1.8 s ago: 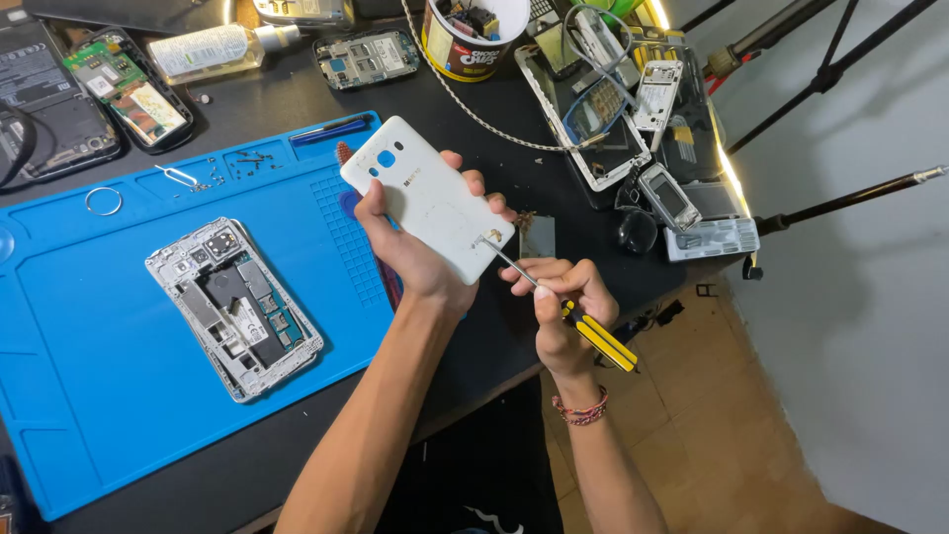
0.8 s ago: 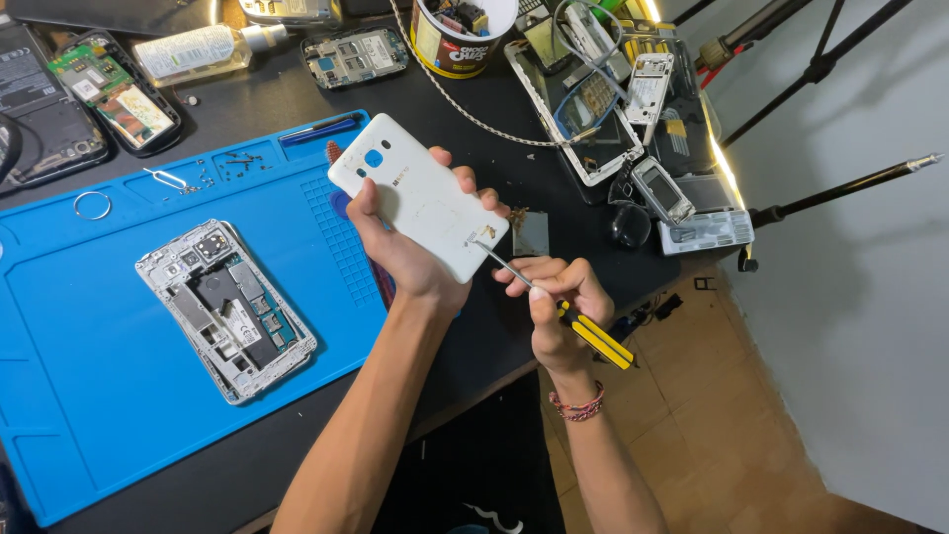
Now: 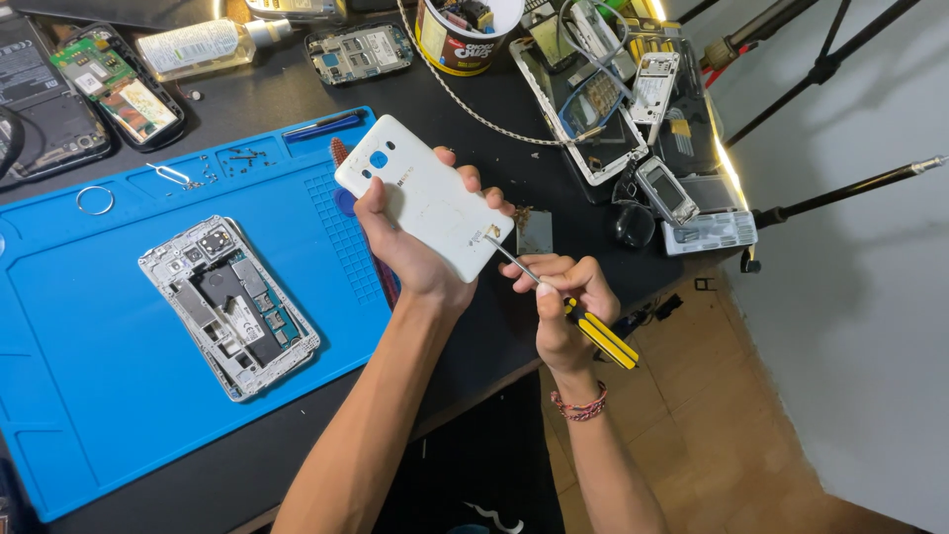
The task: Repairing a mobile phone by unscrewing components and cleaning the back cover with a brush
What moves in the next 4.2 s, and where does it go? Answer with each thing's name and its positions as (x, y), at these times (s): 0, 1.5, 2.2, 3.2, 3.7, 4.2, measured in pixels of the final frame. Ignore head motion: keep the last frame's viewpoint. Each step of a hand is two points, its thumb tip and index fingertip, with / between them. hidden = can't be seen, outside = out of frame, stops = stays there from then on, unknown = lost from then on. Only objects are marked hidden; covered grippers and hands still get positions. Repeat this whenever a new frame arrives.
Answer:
white phone back cover: (424, 197) (423, 197) (417, 197) (424, 196) (402, 191) (402, 192)
yellow and black screwdriver: (569, 307) (570, 307) (573, 309) (572, 308) (552, 313) (547, 311)

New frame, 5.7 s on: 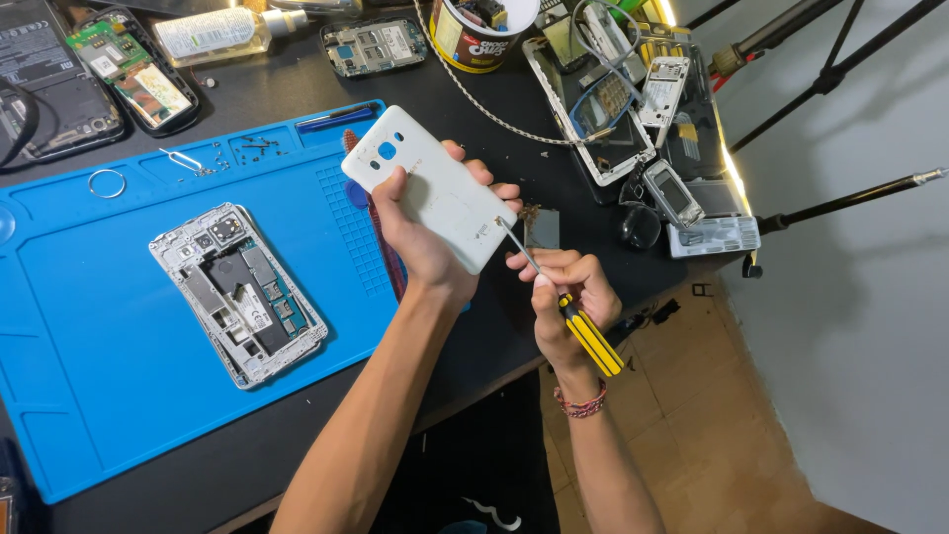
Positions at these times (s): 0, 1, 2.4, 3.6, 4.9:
yellow and black screwdriver: (564, 300) (575, 304) (574, 310) (574, 301) (579, 312)
right hand: (539, 273)/(540, 285) (549, 280)/(551, 289) (548, 283)/(551, 295) (551, 272)/(553, 287) (551, 287)/(558, 302)

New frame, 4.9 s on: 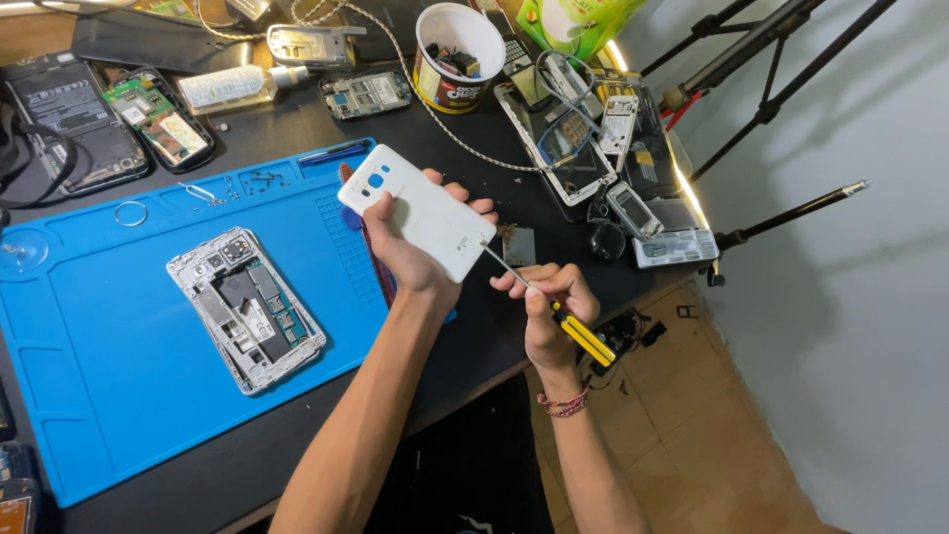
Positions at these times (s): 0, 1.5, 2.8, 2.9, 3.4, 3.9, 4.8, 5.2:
white phone back cover: (417, 212) (419, 213) (416, 211) (417, 212) (418, 211) (417, 211) (485, 218) (487, 221)
yellow and black screwdriver: (553, 307) (550, 299) (548, 306) (548, 300) (547, 305) (551, 304) (576, 278) (587, 284)
left hand: (387, 193)/(440, 179) (395, 194)/(444, 181) (391, 194)/(441, 179) (393, 195)/(442, 179) (393, 195)/(442, 179) (393, 193)/(442, 180) (502, 199)/(527, 203) (502, 201)/(520, 201)
right hand: (527, 285)/(534, 299) (522, 277)/(529, 290) (518, 283)/(523, 300) (522, 278)/(527, 294) (517, 284)/(522, 301) (521, 280)/(529, 299) (555, 253)/(556, 260) (570, 257)/(571, 267)

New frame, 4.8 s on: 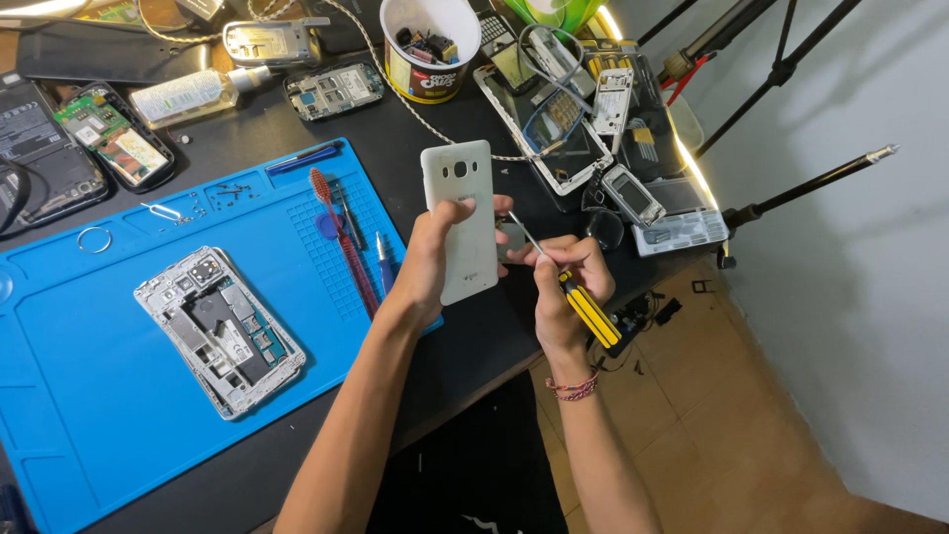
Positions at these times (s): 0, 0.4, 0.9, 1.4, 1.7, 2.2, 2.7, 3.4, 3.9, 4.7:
white phone back cover: (461, 221) (462, 224) (466, 228) (453, 222) (435, 213) (428, 212) (407, 201) (409, 203) (408, 204) (438, 215)
yellow and black screwdriver: (565, 279) (578, 284) (567, 261) (559, 244) (552, 247) (543, 245) (543, 247) (552, 240) (536, 235) (563, 241)
small flat silver battery: (510, 240) (510, 240) (510, 240) (510, 240) (510, 240) (505, 241) (509, 243) (525, 245) (517, 247) (529, 250)
left hand: (475, 202)/(508, 200) (474, 205)/(500, 199) (472, 199)/(506, 216) (456, 195)/(501, 204) (437, 191)/(483, 188) (433, 190)/(477, 185) (408, 183)/(453, 171) (412, 188)/(455, 174) (411, 192)/(454, 175) (449, 203)/(474, 193)
right hand: (541, 252)/(543, 260) (557, 257)/(560, 267) (544, 229)/(537, 218) (516, 219)/(535, 232) (507, 226)/(525, 238) (497, 230)/(517, 242) (499, 264)/(532, 254) (520, 247)/(542, 245) (499, 220)/(521, 240) (531, 236)/(555, 244)

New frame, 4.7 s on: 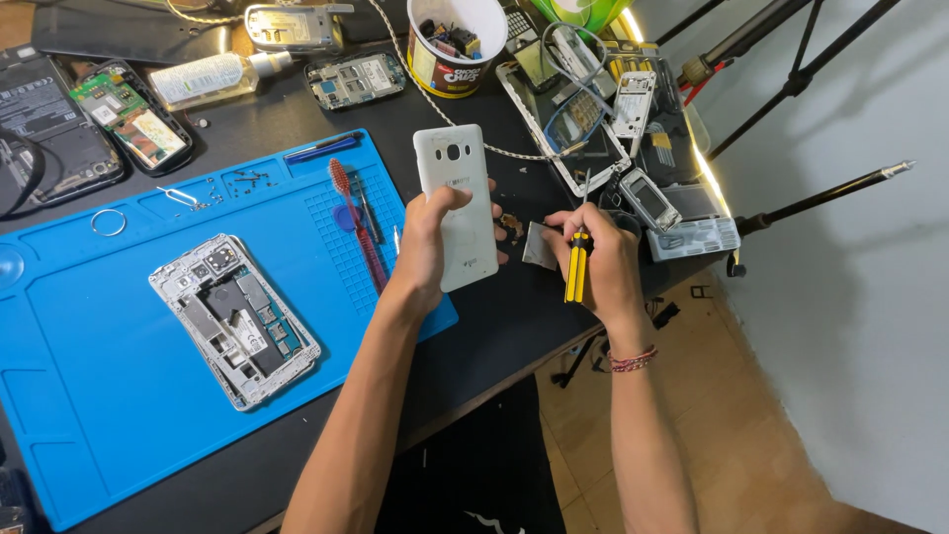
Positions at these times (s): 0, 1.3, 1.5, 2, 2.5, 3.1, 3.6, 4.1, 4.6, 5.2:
white phone back cover: (457, 206) (450, 201) (459, 204) (460, 205) (457, 202) (451, 199) (441, 194) stops
yellow and black screwdriver: (580, 239) (575, 226) (596, 228) (572, 232) (567, 226) (566, 228) (572, 227) (569, 230) stops
left hand: (470, 194)/(493, 186) (459, 191)/(484, 179) (464, 194)/(491, 189) (469, 194)/(490, 191) (465, 192)/(490, 185) (460, 189)/(484, 182) (447, 183)/(474, 170) stops
right hand: (546, 232)/(571, 241) (537, 210)/(557, 233) (545, 205)/(582, 233) (535, 219)/(567, 235) (533, 214)/(560, 231) (513, 208)/(554, 229) (516, 210)/(561, 234) (519, 213)/(562, 236) stops

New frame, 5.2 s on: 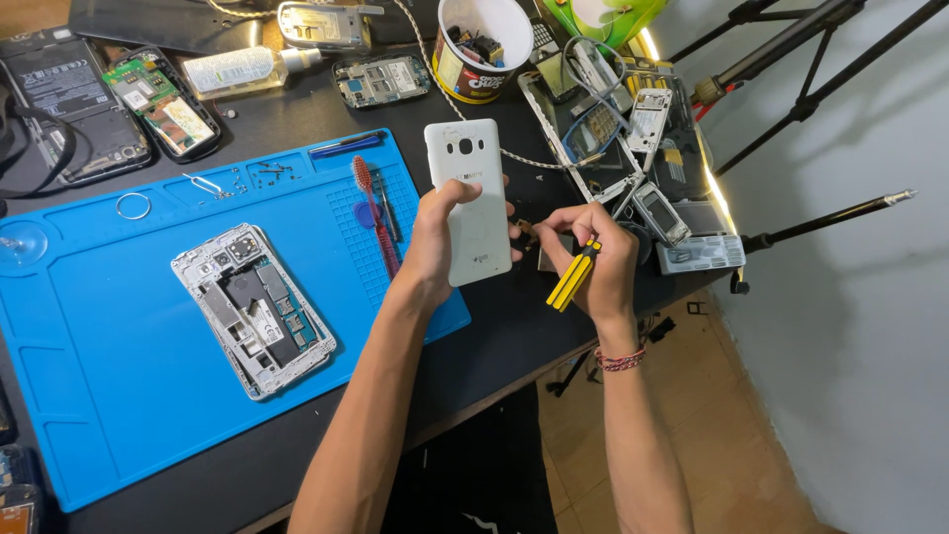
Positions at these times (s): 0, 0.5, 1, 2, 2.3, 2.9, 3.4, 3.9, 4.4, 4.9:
white phone back cover: (469, 200) (489, 217) (499, 228) (272, 289) (202, 324) (179, 349) (162, 357) stops
yellow and black screwdriver: (592, 248) (595, 267) (589, 263) (365, 287) (321, 275) stops
left hand: (483, 190)/(506, 182) (494, 175)/(511, 197) (516, 210)/(513, 184) (196, 303)/(128, 250) (86, 346)/(6, 304) (46, 384)/outside (148, 363)/(141, 340) (314, 306)/(316, 302) (305, 176)/(280, 156) (297, 144)/(259, 119)
right hand: (544, 225)/(588, 252) (540, 227)/(580, 264) (544, 236)/(571, 245) (326, 310)/(316, 282) (284, 289)/(282, 263) (120, 474)/(83, 410) (180, 388)/(149, 346) (322, 300)/(306, 274) (309, 155)/(296, 130) (277, 70)/(274, 30)

